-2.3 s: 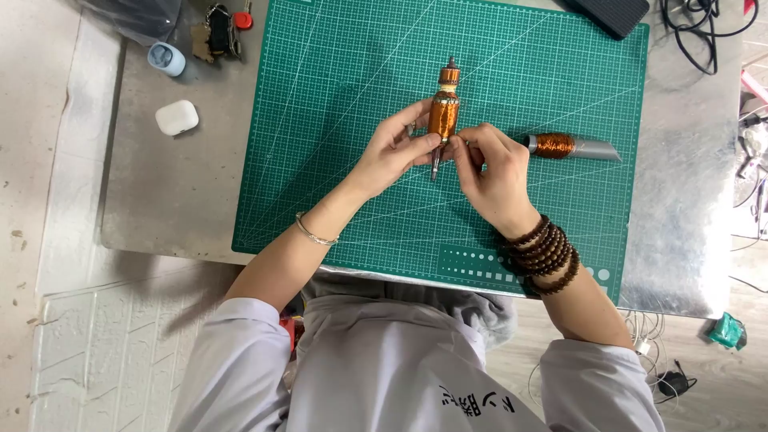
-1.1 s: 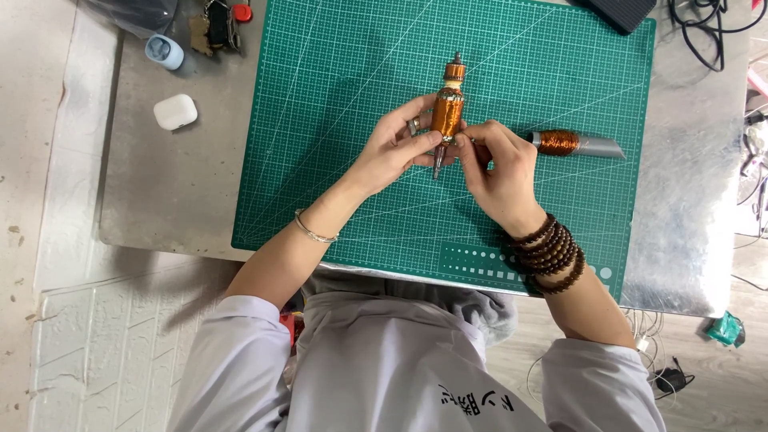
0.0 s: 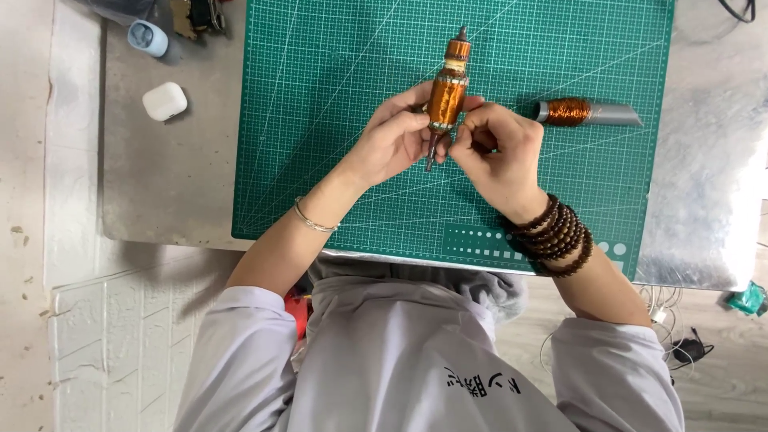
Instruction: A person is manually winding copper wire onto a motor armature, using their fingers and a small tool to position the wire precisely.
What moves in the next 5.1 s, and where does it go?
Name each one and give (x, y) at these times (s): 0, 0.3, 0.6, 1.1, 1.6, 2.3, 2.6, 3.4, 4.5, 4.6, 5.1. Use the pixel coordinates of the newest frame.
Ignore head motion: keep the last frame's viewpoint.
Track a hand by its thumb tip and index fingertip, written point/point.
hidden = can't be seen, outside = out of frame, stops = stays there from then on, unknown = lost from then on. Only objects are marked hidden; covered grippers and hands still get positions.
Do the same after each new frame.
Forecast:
copper-wound motor armature: (448, 97) (447, 96) (448, 96) (446, 99) (453, 94) (453, 107) (455, 108) (435, 87) stops
left hand: (432, 113)/(462, 88) (429, 115)/(459, 91) (424, 108)/(460, 87) (435, 108)/(465, 79) (432, 113)/(455, 70) (446, 130)/(440, 84) (450, 134)/(442, 91) (431, 111)/(435, 70) (434, 111)/(431, 59) (435, 113)/(430, 59) (432, 117)/(429, 66)
right hand: (459, 123)/(461, 140) (454, 121)/(462, 139) (454, 122)/(460, 137) (447, 126)/(455, 139) (468, 114)/(475, 132) (472, 107)/(475, 114) (472, 111)/(481, 119) (470, 114)/(477, 126) (447, 115)/(449, 113) (447, 117)/(449, 115) (449, 120)/(448, 125)

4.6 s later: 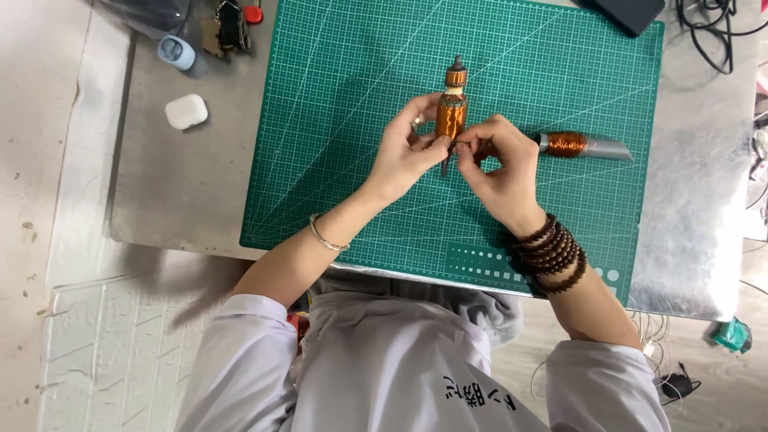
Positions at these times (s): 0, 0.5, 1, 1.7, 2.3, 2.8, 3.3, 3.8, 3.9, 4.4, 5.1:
copper-wound motor armature: (451, 116) (449, 118) (437, 106) (432, 103) (449, 118) (452, 120) (449, 118) (451, 119) (452, 119) (439, 108) (439, 109)
left hand: (446, 138)/(445, 90) (444, 142)/(443, 96) (432, 130)/(431, 88) (442, 133)/(430, 83) (448, 146)/(441, 96) (450, 147)/(445, 99) (447, 144)/(443, 99) (449, 145)/(446, 98) (450, 145)/(445, 99) (441, 133)/(435, 90) (441, 133)/(439, 92)
right hand: (459, 142)/(461, 141) (460, 146)/(460, 150) (464, 156)/(465, 160) (459, 140)/(458, 119) (458, 144)/(461, 143) (455, 144)/(460, 154) (464, 144)/(464, 149) (459, 144)/(463, 148) (462, 141)/(464, 149) (492, 138)/(493, 137) (467, 154)/(466, 145)

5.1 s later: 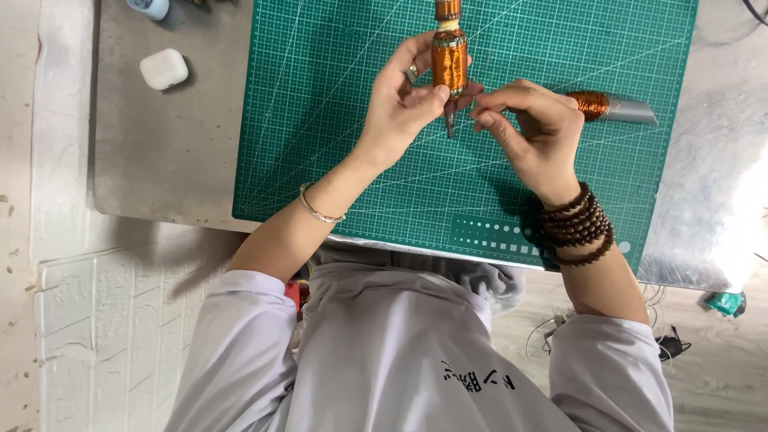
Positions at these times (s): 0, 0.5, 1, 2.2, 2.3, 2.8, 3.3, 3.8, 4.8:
copper-wound motor armature: (450, 62) (453, 64) (458, 66) (463, 76) (459, 74) (456, 70) (465, 79) (466, 85) (455, 75)
left hand: (452, 92)/(450, 41) (454, 90)/(451, 41) (459, 90)/(456, 43) (456, 110)/(458, 46) (454, 107)/(455, 45) (453, 104)/(453, 41) (463, 113)/(462, 53) (461, 116)/(464, 60) (451, 105)/(452, 52)
right hand: (480, 116)/(479, 105) (472, 116)/(469, 104) (492, 96)/(480, 105) (496, 111)/(492, 121) (500, 102)/(500, 112) (507, 90)/(504, 69) (467, 110)/(469, 112) (474, 109)/(478, 121) (552, 82)/(543, 82)

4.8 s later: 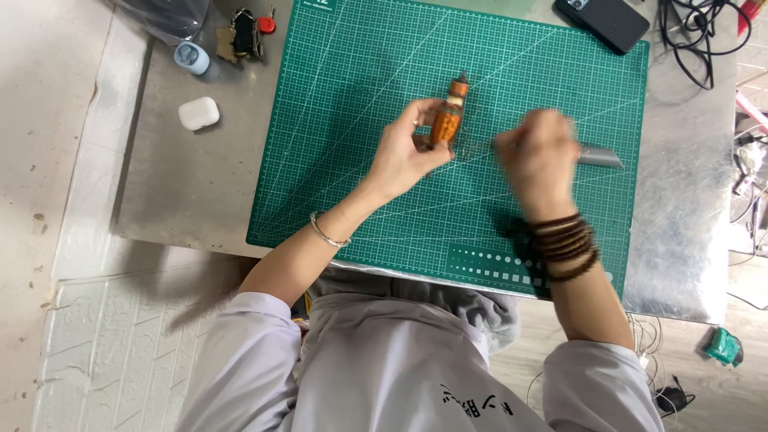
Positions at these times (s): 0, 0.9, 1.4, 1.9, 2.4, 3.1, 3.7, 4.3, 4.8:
right hand: (530, 131)/(522, 131) (475, 145)/(473, 136) (490, 135)/(482, 139) (488, 137)/(487, 136) (492, 143)/(486, 146) (480, 159)/(485, 130) (462, 153)/(461, 152) (476, 166)/(476, 164) (490, 154)/(492, 156)

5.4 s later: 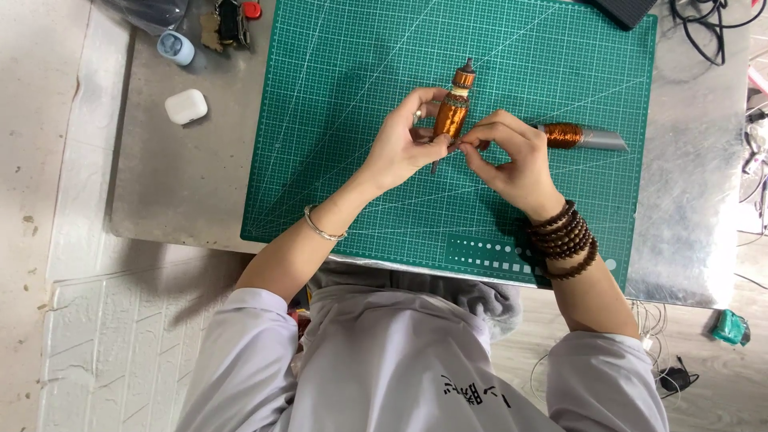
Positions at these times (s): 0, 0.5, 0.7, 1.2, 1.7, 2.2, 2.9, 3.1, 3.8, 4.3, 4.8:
right hand: (461, 142)/(462, 140) (458, 141)/(459, 139) (458, 141)/(458, 142) (474, 137)/(473, 142) (520, 110)/(521, 115) (467, 143)/(468, 123) (469, 137)/(463, 134) (472, 134)/(460, 133) (460, 134)/(468, 138) (463, 128)/(469, 133) (465, 128)/(468, 132)

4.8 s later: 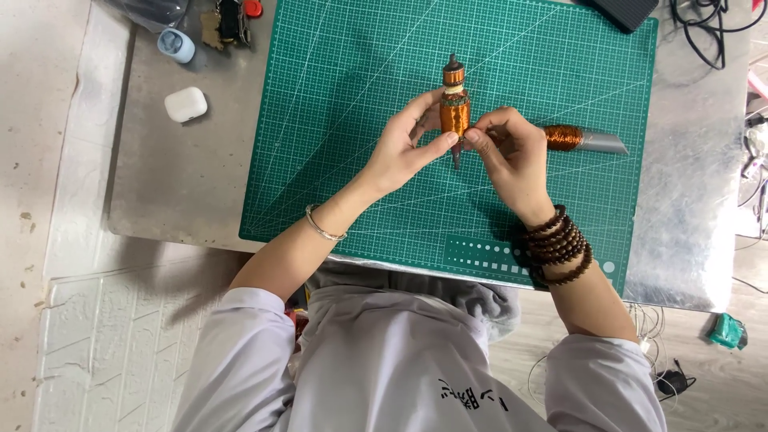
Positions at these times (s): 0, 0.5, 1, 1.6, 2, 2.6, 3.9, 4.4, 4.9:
copper-wound motor armature: (455, 114) (448, 122) (444, 122) (433, 144) (435, 140) (436, 139) (437, 147) (440, 146) (440, 138)
left hand: (460, 138)/(456, 88) (459, 142)/(435, 75) (455, 146)/(441, 90) (454, 164)/(442, 133) (457, 157)/(449, 124) (465, 158)/(451, 125) (462, 165)/(451, 140) (461, 162)/(451, 138) (462, 154)/(454, 126)
right hand: (467, 129)/(470, 133) (470, 130)/(475, 129) (469, 129)/(472, 133) (449, 141)/(455, 142) (450, 138)/(456, 141) (451, 148)/(453, 140) (454, 140)/(449, 138) (456, 137)/(454, 133) (463, 144)/(457, 135)

